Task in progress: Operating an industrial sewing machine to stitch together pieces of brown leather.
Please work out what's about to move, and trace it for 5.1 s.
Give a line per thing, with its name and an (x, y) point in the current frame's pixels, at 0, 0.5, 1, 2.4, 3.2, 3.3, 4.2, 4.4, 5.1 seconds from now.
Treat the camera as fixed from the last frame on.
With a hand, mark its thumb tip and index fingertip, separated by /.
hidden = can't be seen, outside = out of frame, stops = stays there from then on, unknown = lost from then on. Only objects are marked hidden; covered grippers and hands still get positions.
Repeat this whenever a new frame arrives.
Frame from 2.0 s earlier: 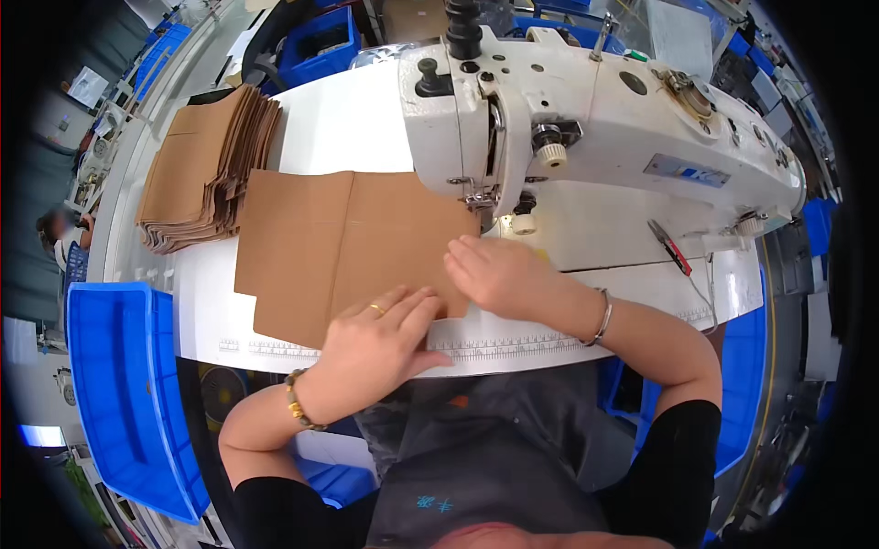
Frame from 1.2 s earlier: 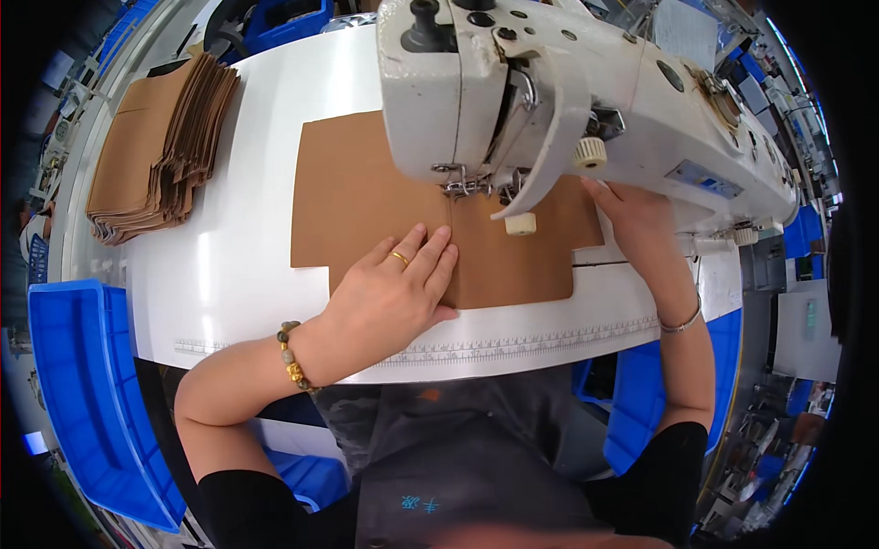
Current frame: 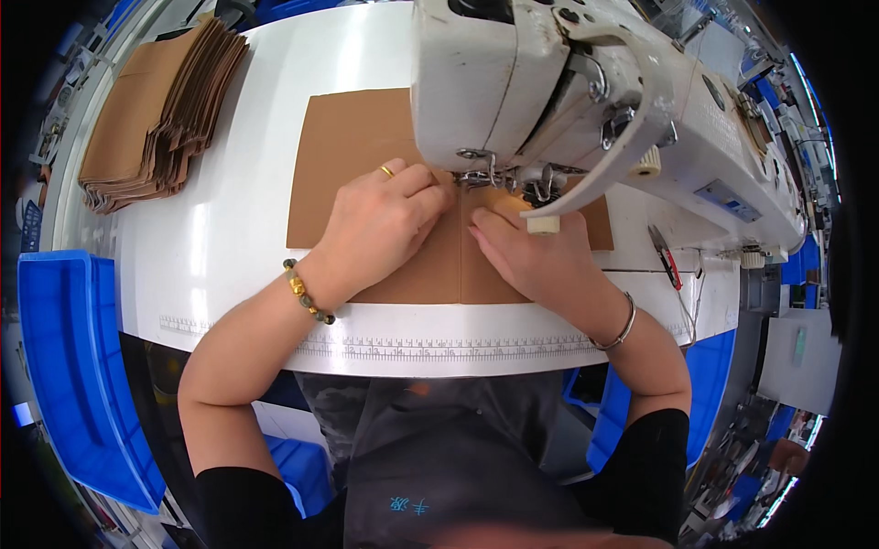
left hand: (436, 211)/(443, 203) (421, 228)/(450, 195) (445, 264)/(454, 211) (463, 273)/(460, 201) stops
right hand: (481, 236)/(479, 218) (489, 243)/(480, 209) (491, 245)/(481, 211) (811, 241)/(804, 231) (806, 243)/(799, 226) (805, 244)/(799, 226) (806, 242)/(799, 227) (801, 246)/(796, 231) (787, 272)/(788, 271)

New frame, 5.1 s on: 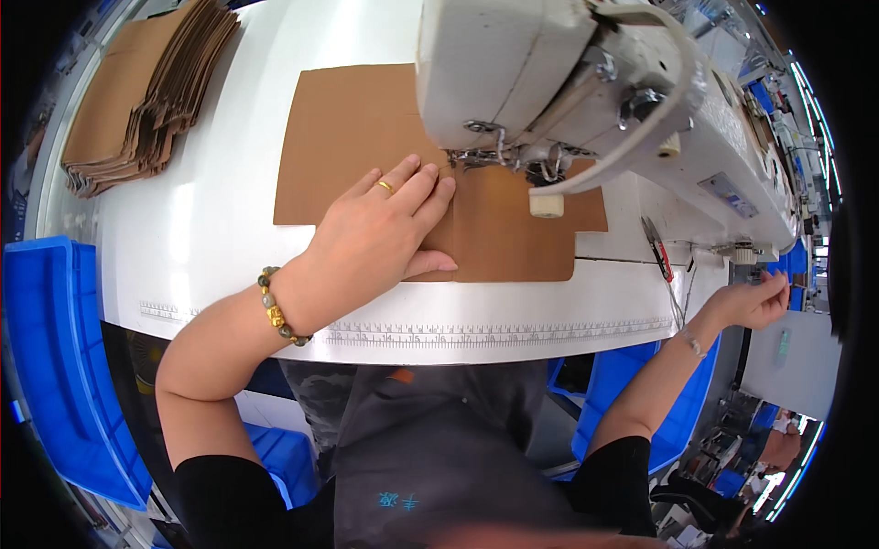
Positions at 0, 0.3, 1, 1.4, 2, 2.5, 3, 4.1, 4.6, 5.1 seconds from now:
left hand: (449, 262)/(445, 183) (441, 264)/(432, 183) (431, 229)/(429, 170) (410, 198)/(426, 156) (415, 198)/(424, 156) (421, 214)/(424, 161) (430, 271)/(436, 185) (435, 265)/(443, 183) (434, 261)/(442, 180) (436, 255)/(438, 179)
right hand: (777, 271)/(778, 271) (504, 210)/(504, 210) (466, 234)/(448, 212) (472, 237)/(445, 213) (474, 238)/(444, 212) (472, 237)/(441, 209) (469, 231)/(449, 210) (475, 231)/(451, 205) stops

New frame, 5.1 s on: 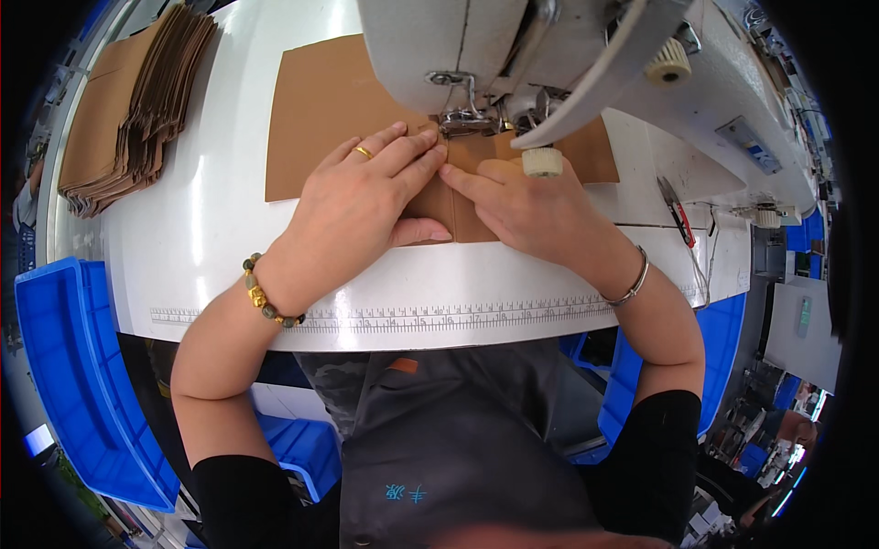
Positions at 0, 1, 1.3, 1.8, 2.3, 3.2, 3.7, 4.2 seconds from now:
brown leather panel: (448, 141) (447, 138) (448, 136) (438, 139) (428, 286) (634, 343) (729, 393) (701, 332)
left hand: (440, 230)/(435, 150) (440, 229)/(438, 144) (441, 225)/(435, 146) (434, 240)/(428, 156) (407, 397)/(413, 328) (369, 390)/(347, 326) (337, 283)/(331, 240) unknown
right hand: (477, 196)/(451, 173) (477, 194)/(450, 170) (493, 192)/(465, 169) (531, 126)/(526, 150) (491, 166)/(525, 161) (721, 391)/(725, 374) (780, 391)/(777, 392) (729, 384)/(722, 378)

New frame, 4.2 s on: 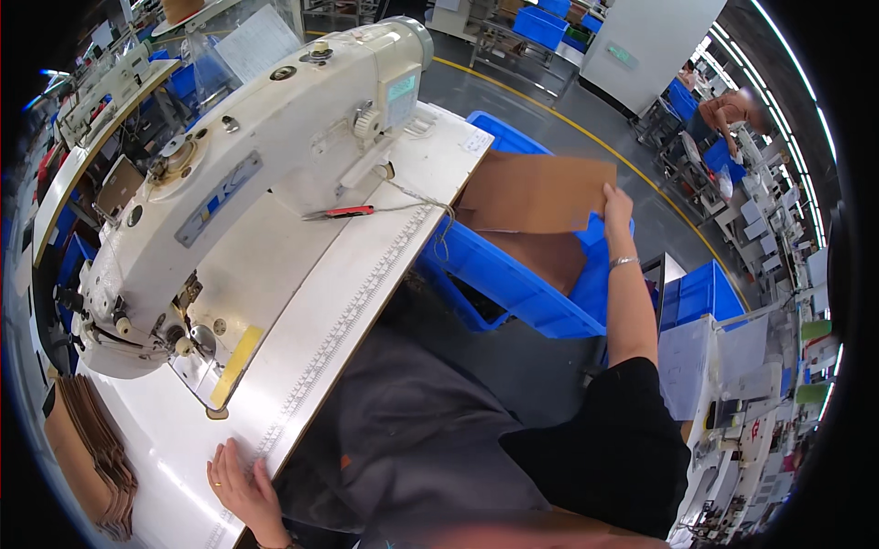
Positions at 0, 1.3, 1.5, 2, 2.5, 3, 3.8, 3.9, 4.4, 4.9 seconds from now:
brown leather panel: (538, 194) (461, 259) (461, 259) (461, 259) hidden hidden hidden hidden hidden hidden
brown leather panel: (76, 456) (74, 461) (74, 457) hidden (162, 451) (172, 431) (202, 359) stops
right hand: (602, 181)/(595, 186) (262, 416)/(265, 411) (264, 413)/(270, 405) (264, 416)/(267, 410) (250, 416)/(226, 416) (251, 346)/(232, 353) (279, 283)/(261, 277) (265, 305)/(254, 297) (234, 337)/(232, 334) (258, 363)/(225, 343)

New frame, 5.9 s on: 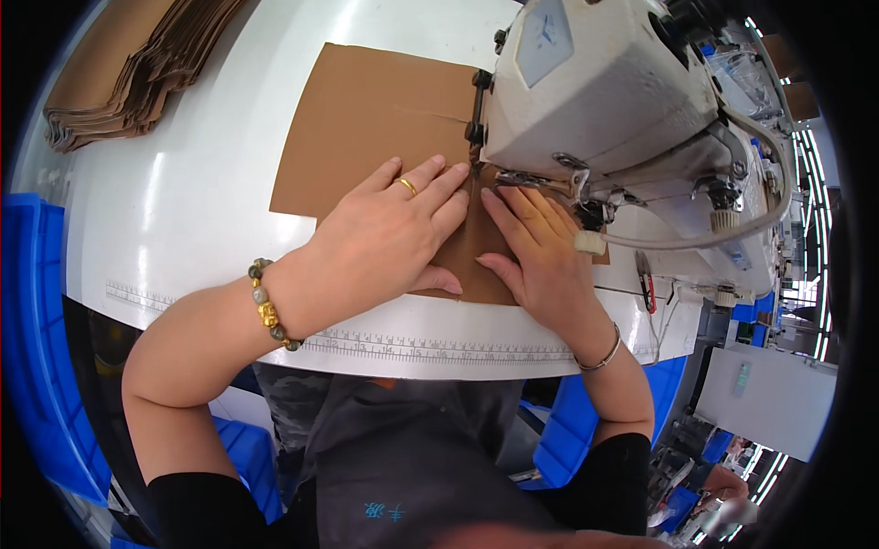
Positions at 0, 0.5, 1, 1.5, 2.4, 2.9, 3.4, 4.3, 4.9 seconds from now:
left hand: (450, 282)/(456, 190) (455, 275)/(463, 190) (452, 275)/(466, 189) (451, 278)/(465, 191) (453, 272)/(465, 190) (452, 172)/(447, 157) (423, 147)/(422, 142) (431, 257)/(448, 207) (458, 240)/(449, 147)
right hand: (480, 257)/(490, 193) (805, 280)/(799, 270) (776, 279)/(767, 269) (773, 288)/(764, 275) (769, 294)/(763, 275) (673, 279)/(681, 263) (492, 235)/(500, 226) (489, 221)/(480, 198) (478, 246)/(460, 217)

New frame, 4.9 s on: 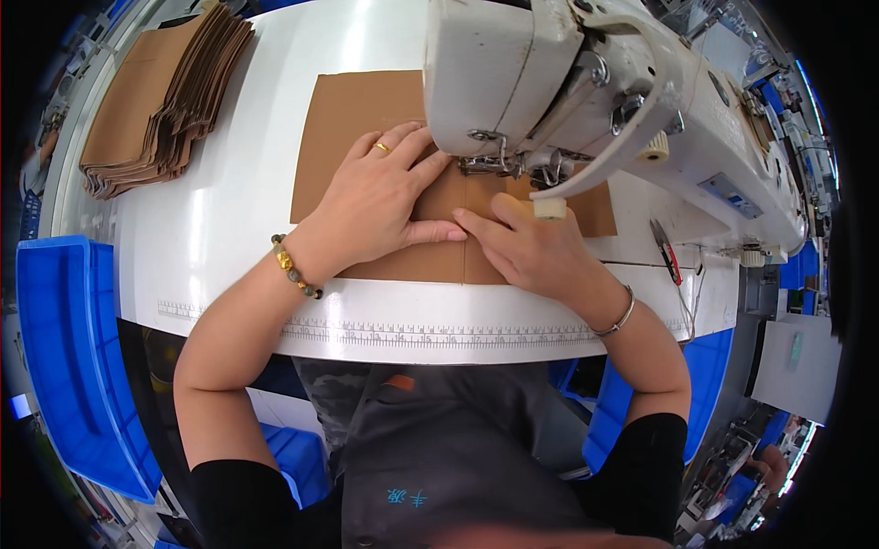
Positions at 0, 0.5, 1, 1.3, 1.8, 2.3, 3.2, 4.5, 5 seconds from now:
brown leather panel: (460, 183) (461, 180) (462, 179) (461, 179) (462, 179) (463, 175) (465, 173) (415, 294) (562, 363)
left hand: (461, 234)/(442, 150) (461, 230)/(439, 151) (453, 261)/(454, 193) (452, 267)/(457, 192) (454, 267)/(457, 193) (455, 263)/(457, 188) (456, 258)/(458, 186) (391, 399)/(404, 351) (411, 469)/(425, 414)
right hand: (486, 238)/(461, 212) (487, 236)/(464, 212) (490, 235)/(461, 212) (493, 236)/(460, 212) (492, 237)/(461, 214) (487, 233)/(464, 210) (489, 230)/(464, 207) (601, 261)/(606, 269) (674, 395)/(672, 384)

